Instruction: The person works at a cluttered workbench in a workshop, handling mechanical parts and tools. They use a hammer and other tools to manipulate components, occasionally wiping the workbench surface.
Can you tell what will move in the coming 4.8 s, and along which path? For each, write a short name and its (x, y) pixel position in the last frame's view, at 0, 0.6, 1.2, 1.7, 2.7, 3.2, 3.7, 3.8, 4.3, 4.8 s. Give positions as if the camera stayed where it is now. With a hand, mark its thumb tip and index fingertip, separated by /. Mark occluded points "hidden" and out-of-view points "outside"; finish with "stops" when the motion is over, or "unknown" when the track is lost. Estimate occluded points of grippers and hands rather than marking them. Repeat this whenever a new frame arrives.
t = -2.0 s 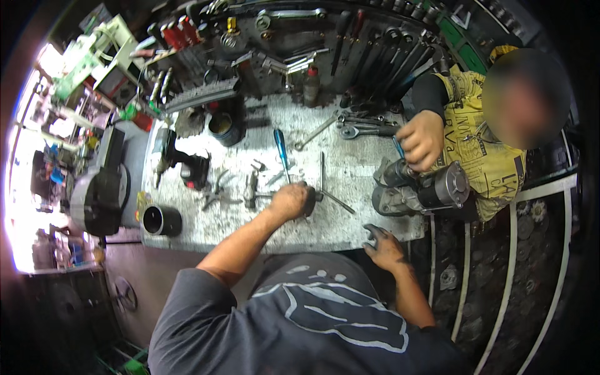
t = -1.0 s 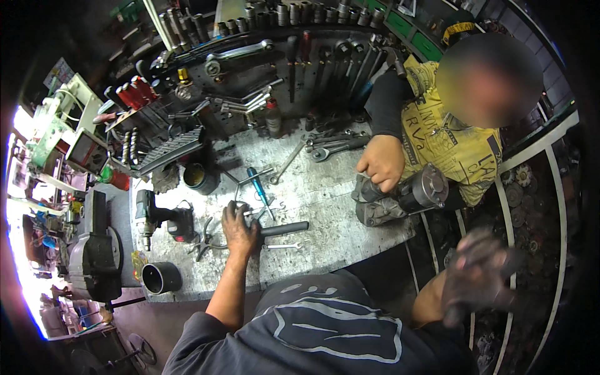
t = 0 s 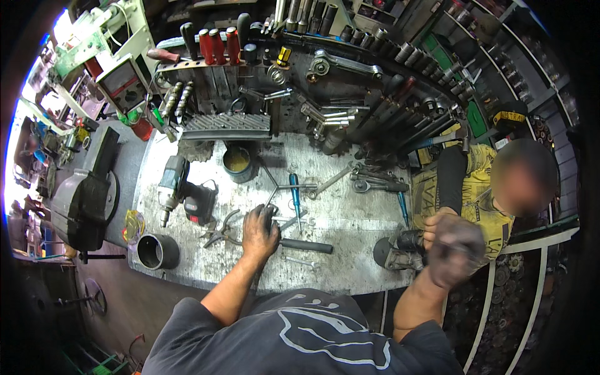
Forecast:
left hand: (274, 226)/(270, 208) (272, 227)/(268, 213) (270, 223)/(265, 210) (268, 221)/(264, 203) (279, 239)/(275, 219) (259, 326)/(256, 316) (292, 303)/(292, 292) (294, 301)/(296, 290) (270, 266)/(269, 250) (322, 263)/(331, 250)
right hand: (455, 261)/(445, 237) (293, 162)/(295, 157) (318, 237)/(317, 227) (352, 262)/(351, 253) (338, 302)/(336, 290) (353, 341)/(350, 331) (387, 333)/(388, 326) (388, 328)/(390, 321) (440, 295)/(453, 283) (442, 249)/(458, 240)

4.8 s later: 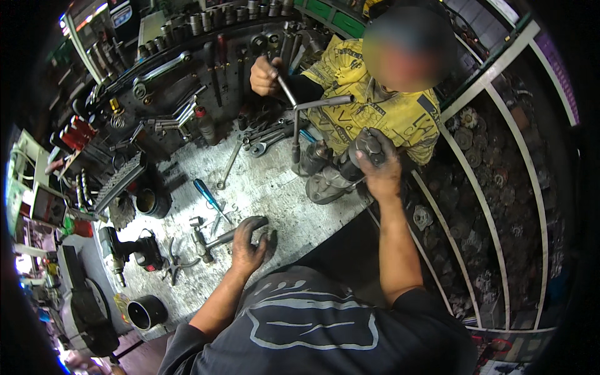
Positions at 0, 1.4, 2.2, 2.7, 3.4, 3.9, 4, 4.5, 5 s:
large chrome socket: (196, 222) (196, 222) (196, 222) (196, 222) (185, 214) (191, 216) (192, 217) (198, 218) (182, 202)
left hand: (263, 237)/(260, 221) (258, 274)/(257, 266) (259, 271)/(257, 263) (254, 259)/(249, 251) (200, 225)/(197, 218) (204, 217)/(196, 211) (203, 219)/(195, 211) (204, 227)/(193, 212) (192, 203)/(185, 196)
right hand: (354, 151)/(369, 132) (325, 165)/(364, 135) (330, 166)/(372, 137) (348, 170)/(389, 143) (345, 177)/(387, 147) (346, 178)/(390, 149) (345, 179)/(389, 150) (343, 180)/(385, 151) (346, 197)/(383, 178)

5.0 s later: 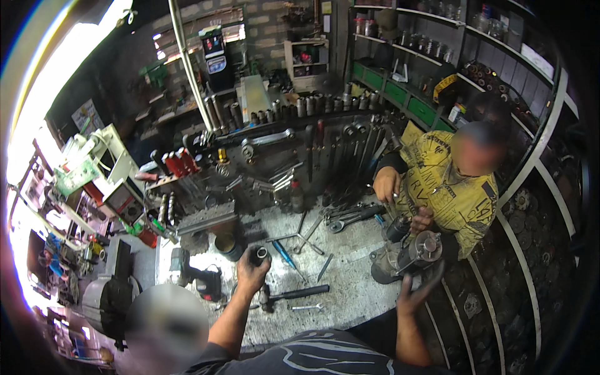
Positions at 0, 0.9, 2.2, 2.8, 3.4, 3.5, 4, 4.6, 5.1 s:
large chrome socket: (261, 254) (317, 296) (317, 301) (312, 309) (350, 144) (357, 103) (345, 90) (341, 69) (374, 74)
left hand: (269, 257)/(263, 250) (320, 304)/(316, 291) (316, 310)/(312, 290) (313, 320)/(303, 299) (292, 307)/(287, 293) (293, 308)/(289, 296) (292, 308)/(291, 299) stops
right hand: (405, 277)/(439, 263) (321, 301)/(321, 288) (312, 306)/(315, 294) (312, 316)/(312, 308) (354, 153)/(354, 133) (359, 111)/(360, 93) (350, 89)/(339, 83) (345, 72)/(337, 65) (378, 74)/(373, 68)

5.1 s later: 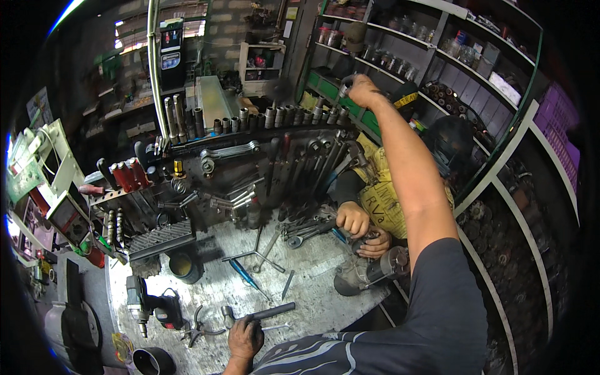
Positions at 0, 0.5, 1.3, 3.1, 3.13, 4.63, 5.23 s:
slim chrome socket: hidden hidden (300, 198) (334, 112) (333, 112) hidden hidden
small chrome socket: hidden hidden hidden hidden hidden (251, 243) (245, 313)
left hand: (258, 327)/(257, 324) (259, 328)/(258, 324) (273, 307)/(253, 286) (252, 319)/(247, 308) (252, 319)/(248, 308) (250, 321)/(246, 311) (250, 321)/(229, 304)
right hand: (349, 89)/(344, 82) (349, 90)/(346, 90) (303, 185)/(295, 180) (338, 113)/(329, 102) (339, 112)/(329, 102) (256, 244)/(248, 233) (251, 306)/(243, 293)

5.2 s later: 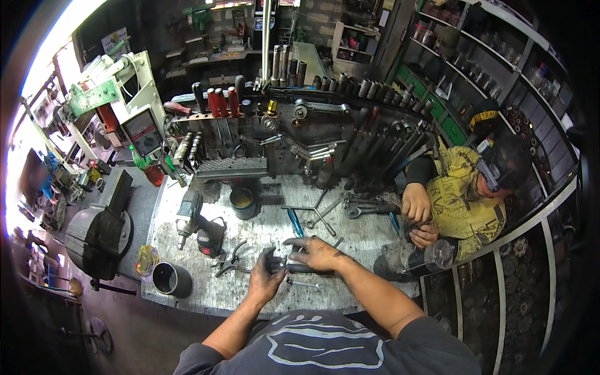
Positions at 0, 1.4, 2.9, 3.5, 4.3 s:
small chrome socket: (284, 261) (366, 73) hidden hidden hidden
left hand: (286, 270)/(273, 248) (283, 272)/(282, 260) (281, 270)/(281, 260) (311, 279)/(310, 265) (372, 300)/(366, 298)
right hand: (293, 255)/(290, 241) (370, 74)/(368, 66) (438, 224)/(443, 169) (371, 323)/(376, 313) (359, 355)/(357, 348)

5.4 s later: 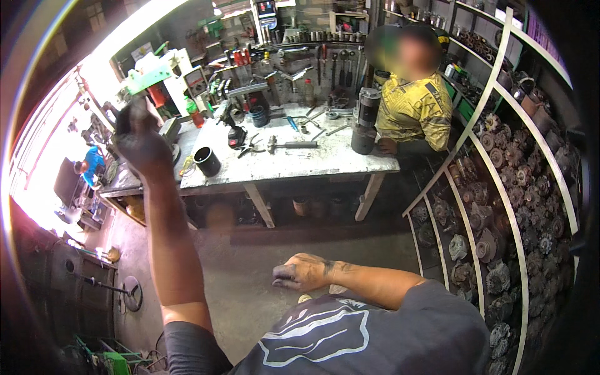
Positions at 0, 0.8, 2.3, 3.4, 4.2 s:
blue-handled screwdriver: (293, 125) (293, 125) (293, 125) (222, 51) (226, 59)
left hand: (149, 111)/(147, 107) (278, 313)/(272, 314) (251, 190)/(249, 190) (198, 146)/(197, 143) (204, 126)/(202, 121)
right hand: (280, 285)/(284, 279) (344, 218)/(344, 215) (326, 145)/(328, 142) (226, 47)/(228, 38) (232, 52)/(233, 49)

